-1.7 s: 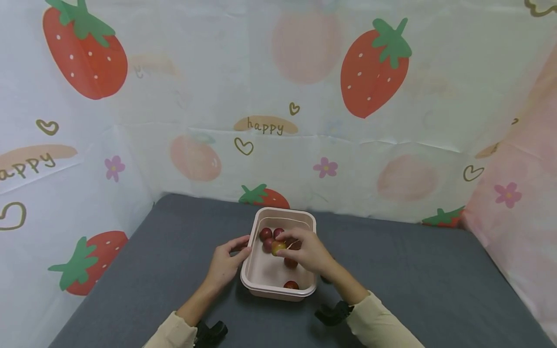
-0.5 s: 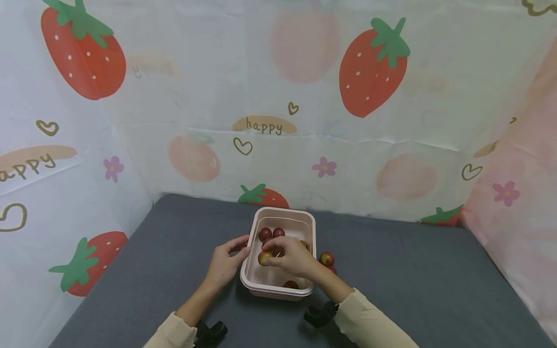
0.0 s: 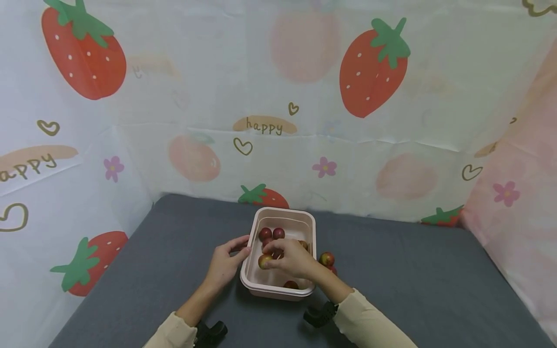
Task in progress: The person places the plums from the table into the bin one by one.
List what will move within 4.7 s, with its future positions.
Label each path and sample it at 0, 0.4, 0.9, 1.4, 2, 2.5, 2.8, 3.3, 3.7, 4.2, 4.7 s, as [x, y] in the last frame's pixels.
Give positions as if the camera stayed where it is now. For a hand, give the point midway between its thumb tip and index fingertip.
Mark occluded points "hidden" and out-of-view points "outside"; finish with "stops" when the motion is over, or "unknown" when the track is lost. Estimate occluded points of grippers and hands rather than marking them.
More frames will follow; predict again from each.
yellow-red plum: [265, 261] [266, 282] stops
right hand: [261, 253] [262, 252] [268, 245] [303, 236] [321, 255] [321, 262] stops

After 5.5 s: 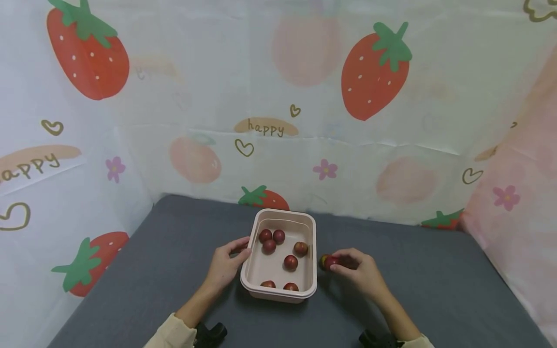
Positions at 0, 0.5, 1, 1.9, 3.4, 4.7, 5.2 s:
dark red plum: [332, 263] [329, 257] [325, 252] [301, 245] [269, 256] [262, 259] [262, 259]
right hand: [324, 255] [322, 250] [318, 246] [296, 239] [265, 248] [265, 253] [272, 246]

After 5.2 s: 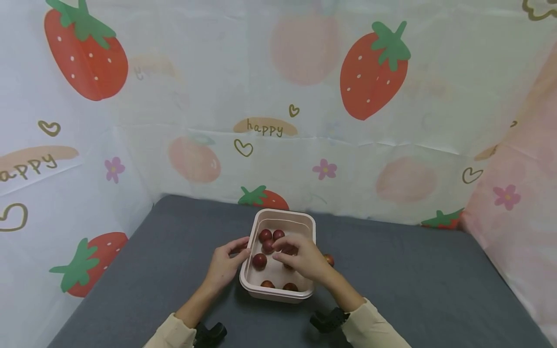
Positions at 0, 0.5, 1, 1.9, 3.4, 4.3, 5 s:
right hand: [271, 247] [302, 234] [316, 237] [319, 250] stops

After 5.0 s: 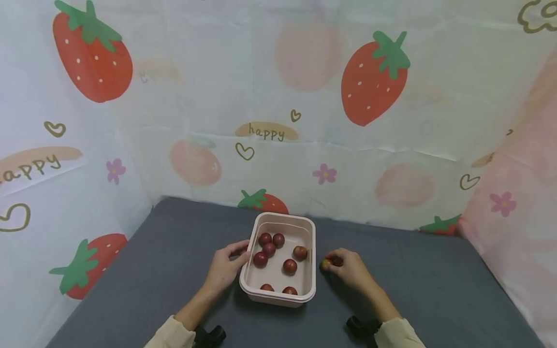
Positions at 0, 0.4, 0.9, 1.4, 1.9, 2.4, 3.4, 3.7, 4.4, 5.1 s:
yellow-green and red plum: [326, 265] [327, 265] [326, 266] [327, 265] [327, 265] [327, 265] [332, 249] [328, 248] [315, 249] [301, 252]
right hand: [318, 257] [319, 257] [319, 257] [319, 257] [319, 257] [319, 257] [324, 244] [319, 242] [309, 243] [296, 246]

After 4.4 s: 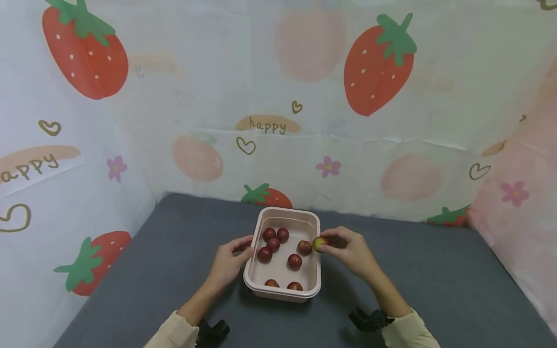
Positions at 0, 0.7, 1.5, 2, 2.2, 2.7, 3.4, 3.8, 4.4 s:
yellow-green and red plum: [319, 244] [305, 248] [294, 252] [285, 256] [279, 260] [276, 260] [277, 262] [280, 258] [278, 274]
right hand: [313, 238] [300, 242] [289, 245] [280, 249] [275, 252] [272, 254] [273, 254] [275, 248] unknown

